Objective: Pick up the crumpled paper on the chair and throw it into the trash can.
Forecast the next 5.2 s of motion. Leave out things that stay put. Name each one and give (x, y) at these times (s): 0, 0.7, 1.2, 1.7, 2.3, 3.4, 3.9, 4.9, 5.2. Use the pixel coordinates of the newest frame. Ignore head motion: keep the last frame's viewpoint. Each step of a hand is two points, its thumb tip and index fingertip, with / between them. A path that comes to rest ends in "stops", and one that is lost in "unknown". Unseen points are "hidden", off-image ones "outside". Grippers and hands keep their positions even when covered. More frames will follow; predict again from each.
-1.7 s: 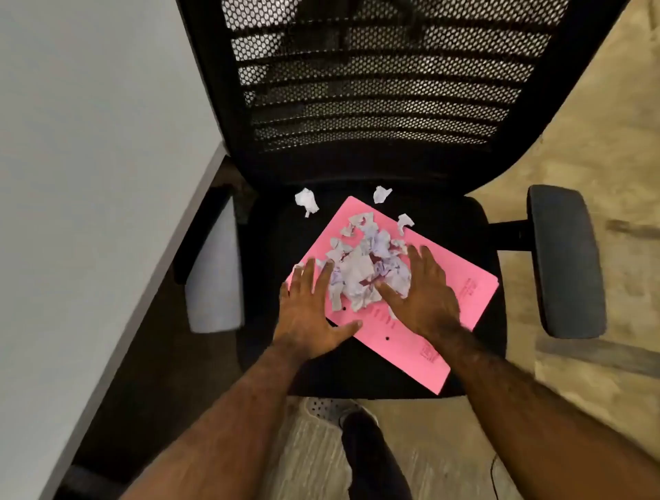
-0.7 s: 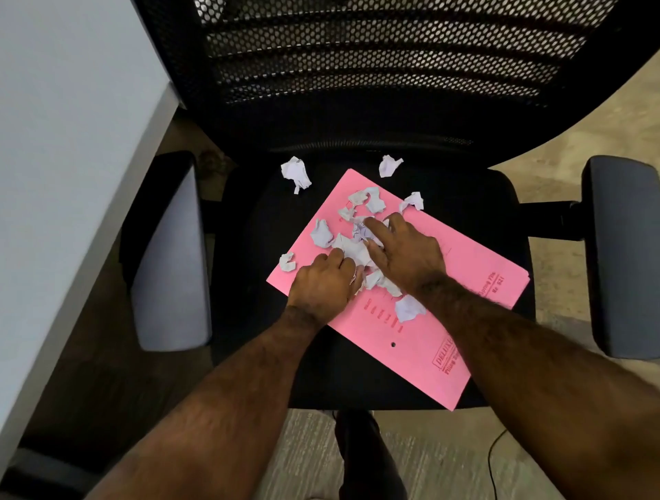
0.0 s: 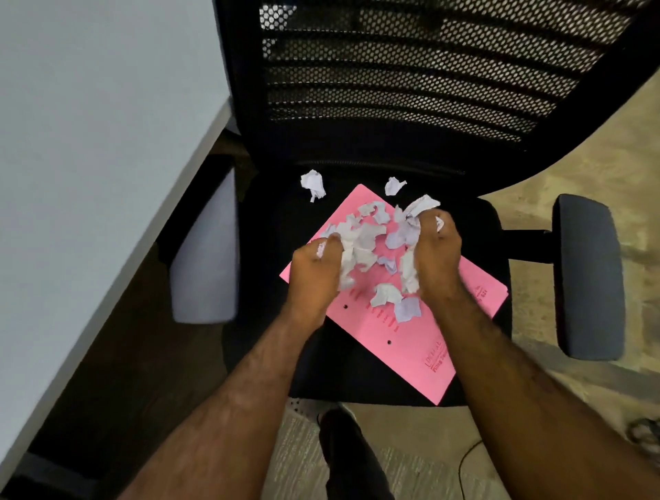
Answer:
bunch of crumpled white paper: (349, 247) outside outside outside hidden hidden hidden hidden hidden
bunch of crumpled white paper: (415, 235) outside outside outside hidden hidden hidden hidden hidden
small bunch of crumpled paper scraps: (312, 185) (312, 185) (312, 185) (312, 185) (312, 185) (312, 185) (312, 185) (309, 214) (322, 240)
bunch of crumpled paper scraps: (373, 214) (373, 214) (373, 214) (373, 214) (373, 214) (373, 214) (373, 214) (365, 233) (358, 236)
left hand: (333, 238)/(343, 264) outside outside outside outside outside (329, 246)/(308, 217) (310, 220)/(310, 205) (337, 253)/(316, 248)
right hand: (424, 213)/(416, 214) outside outside outside outside outside/(249, 401) (383, 258)/(399, 234) (367, 213)/(362, 197) (346, 244)/(352, 232)

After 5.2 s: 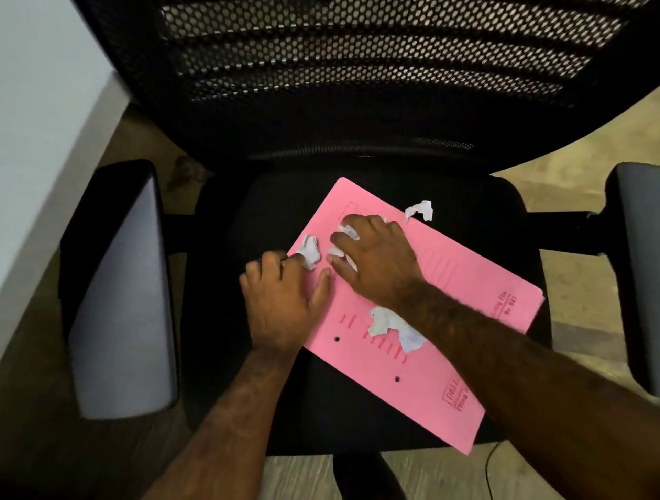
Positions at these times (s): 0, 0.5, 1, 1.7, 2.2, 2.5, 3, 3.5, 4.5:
small bunch of crumpled paper scraps: (301, 255) (310, 237) (301, 238) outside outside hidden hidden hidden hidden
bunch of crumpled paper scraps: (349, 242) (372, 229) (424, 211) outside outside outside hidden hidden hidden
left hand: (322, 272)/(295, 267) (343, 236)/(300, 193) (303, 218)/(290, 231) outside outside outside outside outside (436, 373)/(397, 303)
right hand: (333, 257)/(340, 240) (360, 214)/(369, 212) (418, 190)/(418, 200) outside outside outside outside outside (415, 270)/(433, 233)

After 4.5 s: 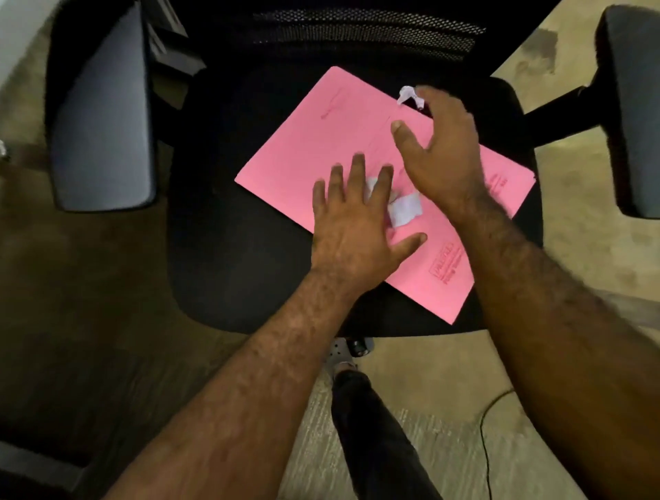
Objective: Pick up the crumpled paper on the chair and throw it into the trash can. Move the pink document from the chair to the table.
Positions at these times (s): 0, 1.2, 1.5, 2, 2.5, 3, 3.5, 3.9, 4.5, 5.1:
pair of white paper scraps: (397, 205) outside outside outside hidden hidden hidden hidden hidden hidden
small crumpled paper scrap: (410, 97) (162, 348) outside outside hidden hidden hidden hidden hidden hidden
pink document folder: (387, 189) (387, 189) (387, 189) (387, 189) (387, 189) (387, 189) (387, 189) (387, 189) (385, 187) (394, 209)
left hand: (422, 231)/(384, 165) (116, 422)/(135, 449) outside outside outside outside outside/(89, 488) (285, 257)/(274, 243) (363, 234)/(308, 226) (329, 237)/(309, 188)
right hand: (401, 121)/(420, 88) (140, 348)/(145, 348) outside outside outside outside (62, 485)/(111, 466) (357, 218)/(356, 229) (458, 185)/(479, 162) (479, 202)/(498, 205)

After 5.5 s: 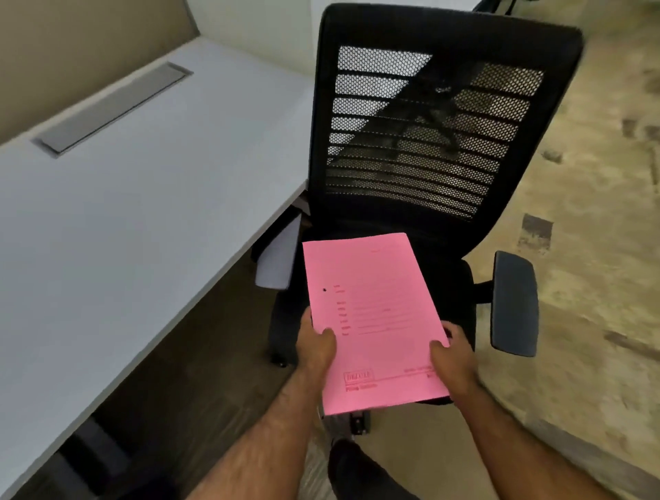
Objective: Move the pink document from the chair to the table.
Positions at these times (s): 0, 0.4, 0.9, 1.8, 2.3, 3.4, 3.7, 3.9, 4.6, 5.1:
pink document folder: (373, 320) (307, 339) (117, 375) outside (29, 233) outside outside outside outside outside
left hand: (331, 329)/(323, 305) (256, 379)/(247, 360) (22, 482)/(13, 460) outside (16, 269)/outside (4, 225)/outside (0, 219)/outside (6, 218)/outside outside outside
right hand: (434, 343)/(440, 326) (382, 358)/(393, 323) (216, 361)/(209, 323) (56, 223)/(56, 210) (73, 224)/(71, 201) (25, 190)/(31, 171) (23, 188)/(30, 168) (19, 189)/(30, 163) (33, 211)/(61, 192) (29, 264)/(61, 238)

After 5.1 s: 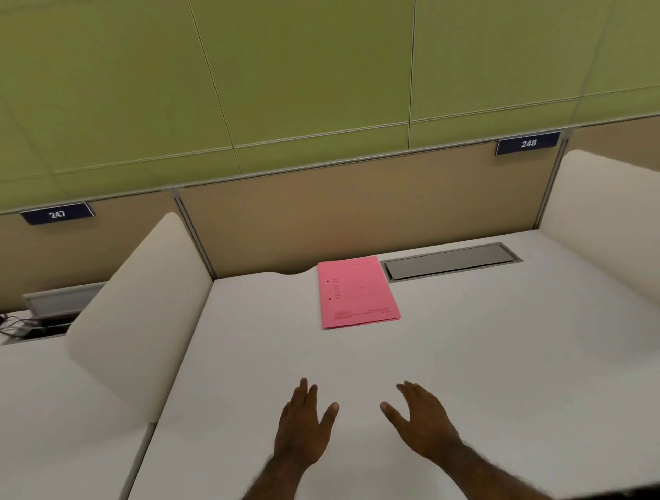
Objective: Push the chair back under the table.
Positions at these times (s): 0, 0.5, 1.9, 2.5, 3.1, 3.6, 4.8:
left hand: (333, 402)/(311, 382) outside/(305, 495) unknown
right hand: (384, 403)/(399, 383) outside unknown

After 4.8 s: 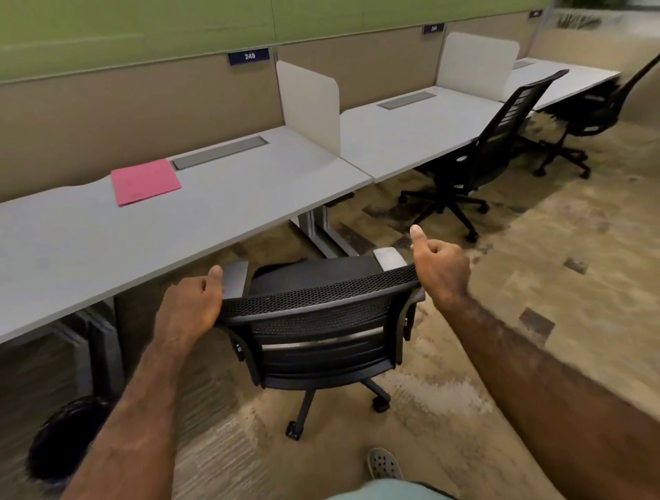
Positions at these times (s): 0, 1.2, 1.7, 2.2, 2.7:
black mesh office chair: (322, 335) (243, 320) (216, 292) (200, 268) (186, 255)
left hand: (215, 264)/(220, 292) (159, 259)/(123, 234) (129, 233)/(93, 220) (122, 221)/(88, 217) (112, 212)/(84, 207)
right hand: (417, 227)/(426, 269) (309, 207)/(317, 185) (262, 190)/(274, 175) (232, 179)/(248, 170) (229, 186)/(224, 169)

